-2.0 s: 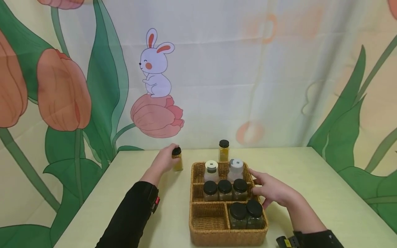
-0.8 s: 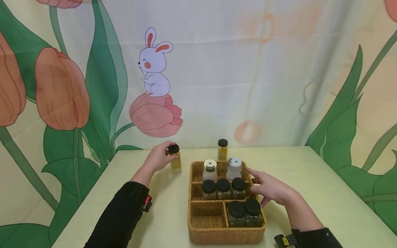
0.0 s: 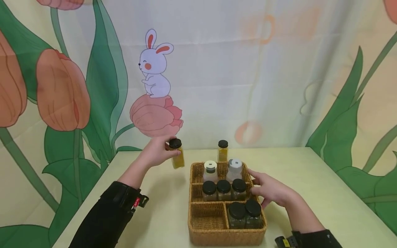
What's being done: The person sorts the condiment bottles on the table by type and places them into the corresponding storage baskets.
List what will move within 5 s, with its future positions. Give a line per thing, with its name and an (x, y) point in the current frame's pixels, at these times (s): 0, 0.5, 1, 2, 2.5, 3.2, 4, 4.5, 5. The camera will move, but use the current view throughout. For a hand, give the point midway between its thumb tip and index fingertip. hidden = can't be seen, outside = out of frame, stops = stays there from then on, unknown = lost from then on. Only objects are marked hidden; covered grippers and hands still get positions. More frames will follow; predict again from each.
black-capped bottle of yellow condiment: (177, 154) (182, 153) (188, 157) (199, 169) (206, 178) (212, 192) (216, 208) (218, 211) (218, 213)
left hand: (180, 146) (185, 145) (192, 150) (204, 162) (211, 172) (216, 186) (218, 201) (220, 208) (219, 212)

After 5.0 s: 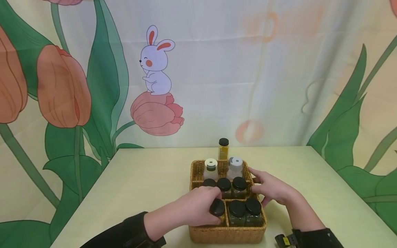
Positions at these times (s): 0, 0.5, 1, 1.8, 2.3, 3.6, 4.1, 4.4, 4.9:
left hand: (219, 210) (220, 210) (220, 198) (209, 162) (204, 152) (204, 137) (211, 142) (214, 143) (217, 144)

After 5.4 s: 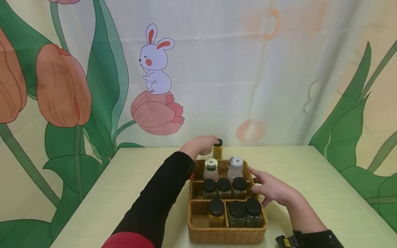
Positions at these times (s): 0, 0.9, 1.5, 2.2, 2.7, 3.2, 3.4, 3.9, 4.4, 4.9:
black-capped bottle of yellow condiment: (218, 149) (205, 152) (199, 153) (192, 147) (191, 145) (187, 148) (187, 150) (189, 154) (187, 161) (190, 171)
left hand: (213, 144) (206, 147) (201, 147) (195, 139) (194, 136) (191, 139) (192, 141) (194, 146) (193, 152) (195, 162)

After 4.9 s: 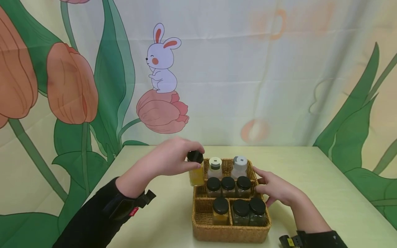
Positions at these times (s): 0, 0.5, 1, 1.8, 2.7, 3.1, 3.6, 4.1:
black-capped bottle of yellow condiment: (196, 169) (199, 179) (199, 182) (202, 194) (204, 204) (205, 207) (206, 210) (206, 210)
left hand: (201, 160) (205, 171) (206, 174) (209, 185) (210, 197) (210, 201) (211, 205) (211, 206)

